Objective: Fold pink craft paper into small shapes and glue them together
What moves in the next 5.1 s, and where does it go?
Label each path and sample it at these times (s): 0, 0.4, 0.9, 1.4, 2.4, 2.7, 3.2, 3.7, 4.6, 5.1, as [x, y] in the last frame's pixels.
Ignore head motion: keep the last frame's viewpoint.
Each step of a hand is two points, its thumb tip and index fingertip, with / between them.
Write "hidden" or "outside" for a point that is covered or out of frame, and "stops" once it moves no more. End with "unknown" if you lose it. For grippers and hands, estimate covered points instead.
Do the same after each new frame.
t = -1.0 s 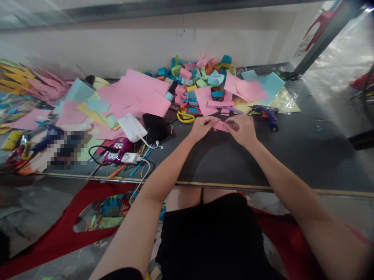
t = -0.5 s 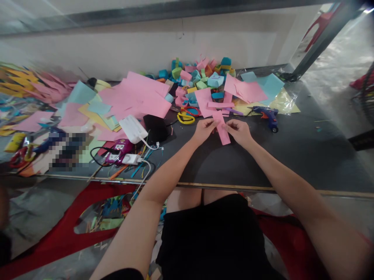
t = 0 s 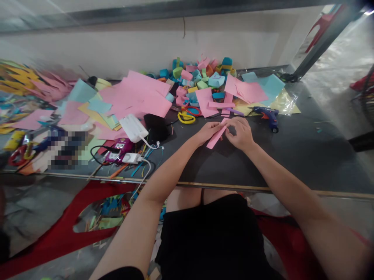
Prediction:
creased pink paper square: [218, 134] [219, 131] [215, 134] [213, 129] [215, 133] [214, 133] [214, 131] [215, 129] [214, 129] [221, 116]
left hand: [227, 123]/[224, 130] [228, 131]/[225, 134] [226, 136]/[219, 138] [220, 132]/[213, 134] [223, 136]/[216, 137] [222, 135]/[218, 137] [222, 132]/[217, 136] [219, 133]/[214, 136] [218, 131]/[212, 135] [222, 119]/[224, 120]
right hand: [227, 127]/[225, 126] [226, 127]/[225, 126] [226, 132]/[225, 131] [233, 128]/[232, 126] [226, 133]/[226, 134] [227, 132]/[226, 134] [228, 131]/[227, 132] [231, 130]/[232, 127] [232, 127]/[231, 129] [225, 129]/[227, 126]

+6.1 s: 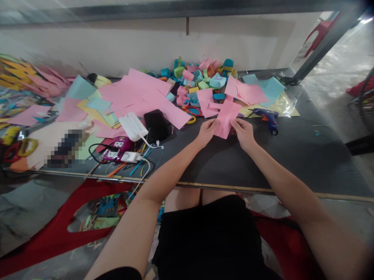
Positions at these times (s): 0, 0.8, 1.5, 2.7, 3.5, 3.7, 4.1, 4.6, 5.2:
creased pink paper square: [226, 119] [229, 118] [225, 117] [225, 129] [221, 134] [220, 135] [223, 131] [223, 127] [214, 123]
left hand: [220, 118]/[219, 125] [231, 130]/[223, 122] [210, 115]/[211, 118] [213, 127]/[218, 123] [219, 126]/[217, 121] [219, 121]/[219, 120] [218, 120]/[216, 112] [216, 114]/[216, 116] [208, 111]/[203, 104]
right hand: [229, 120]/[230, 125] [225, 125]/[232, 128] [236, 115]/[240, 121] [232, 121]/[230, 124] [224, 130]/[225, 126] [224, 130]/[225, 130] [225, 125]/[225, 127] [224, 126]/[225, 125] [220, 130]/[224, 131]

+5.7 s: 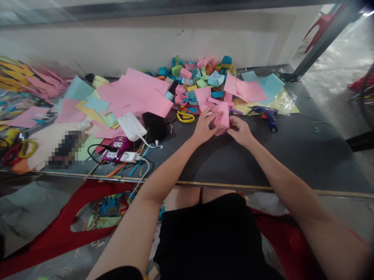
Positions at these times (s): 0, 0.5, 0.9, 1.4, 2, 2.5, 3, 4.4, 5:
creased pink paper square: [221, 117] [223, 121] [223, 129] [222, 128] [226, 129] [225, 130] [219, 122] [223, 124] [224, 132]
left hand: [223, 128]/[221, 113] [221, 124]/[225, 121] [222, 122]/[224, 121] [223, 123]/[223, 123] [227, 127]/[228, 129] [224, 124]/[227, 125] [214, 113]/[215, 114] [221, 120]/[219, 120] [223, 127]/[227, 128]
right hand: [225, 130]/[222, 123] [225, 122]/[227, 117] [225, 121]/[226, 122] [225, 127]/[229, 121] [228, 128]/[238, 119] [230, 127]/[242, 123] [232, 125]/[244, 121] [224, 123]/[227, 125] [226, 128]/[235, 124]

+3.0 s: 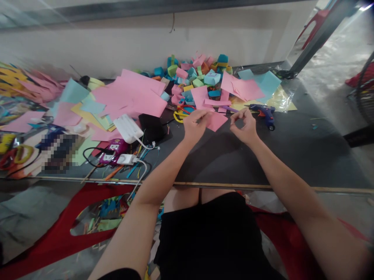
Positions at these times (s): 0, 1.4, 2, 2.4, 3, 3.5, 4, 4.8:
creased pink paper square: [216, 121] [220, 123] [220, 131] [220, 125] [220, 127] [220, 121] [220, 119] [217, 131]
left hand: [210, 113]/[211, 113] [217, 120]/[216, 120] [220, 126]/[224, 128] [217, 120]/[220, 121] [217, 120]/[218, 120] [216, 117]/[216, 122] [221, 127]/[216, 108] [217, 119]/[219, 123]
right hand: [228, 124]/[240, 119] [220, 122]/[224, 125] [223, 128]/[231, 123] [228, 123]/[238, 119] [221, 123]/[224, 124] [224, 118]/[225, 123] [226, 115]/[228, 125] [221, 122]/[223, 130]

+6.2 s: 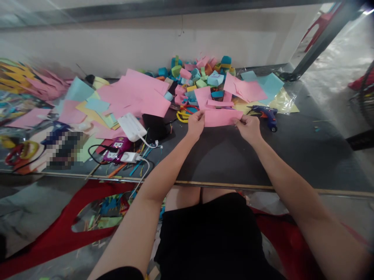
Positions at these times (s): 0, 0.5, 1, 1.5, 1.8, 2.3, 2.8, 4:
creased pink paper square: [221, 117] [219, 118] [219, 116] [214, 129] [217, 130] [218, 131] [221, 131] [218, 129]
left hand: [207, 112]/[209, 113] [203, 108]/[205, 111] [200, 109]/[202, 112] [201, 124]/[198, 117] [209, 137]/[214, 131] [212, 135]/[216, 129] [216, 137]/[219, 128] [217, 135]/[216, 134]
right hand: [230, 117]/[233, 125] [237, 119]/[224, 119] [233, 122]/[228, 120] [222, 137]/[217, 142] [222, 143]/[221, 144] [222, 147]/[218, 139] [220, 144]/[218, 143] [220, 145]/[217, 127]

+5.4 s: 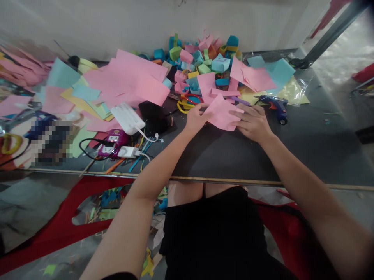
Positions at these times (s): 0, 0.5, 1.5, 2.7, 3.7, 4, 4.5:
creased pink paper square: [223, 113] [223, 122] [223, 124] [224, 125] [226, 119] [226, 118] [224, 116]
left hand: [213, 113]/[210, 107] [216, 125]/[220, 124] [224, 132]/[224, 125] [223, 139]/[225, 124] [220, 138]/[222, 128] [228, 130]/[226, 134] [219, 128]/[225, 122]
right hand: [234, 124]/[230, 127] [230, 130]/[230, 132] [229, 128]/[227, 127] [228, 127]/[226, 125] [226, 136]/[225, 137] [226, 134]/[227, 131] [231, 132]/[227, 120]

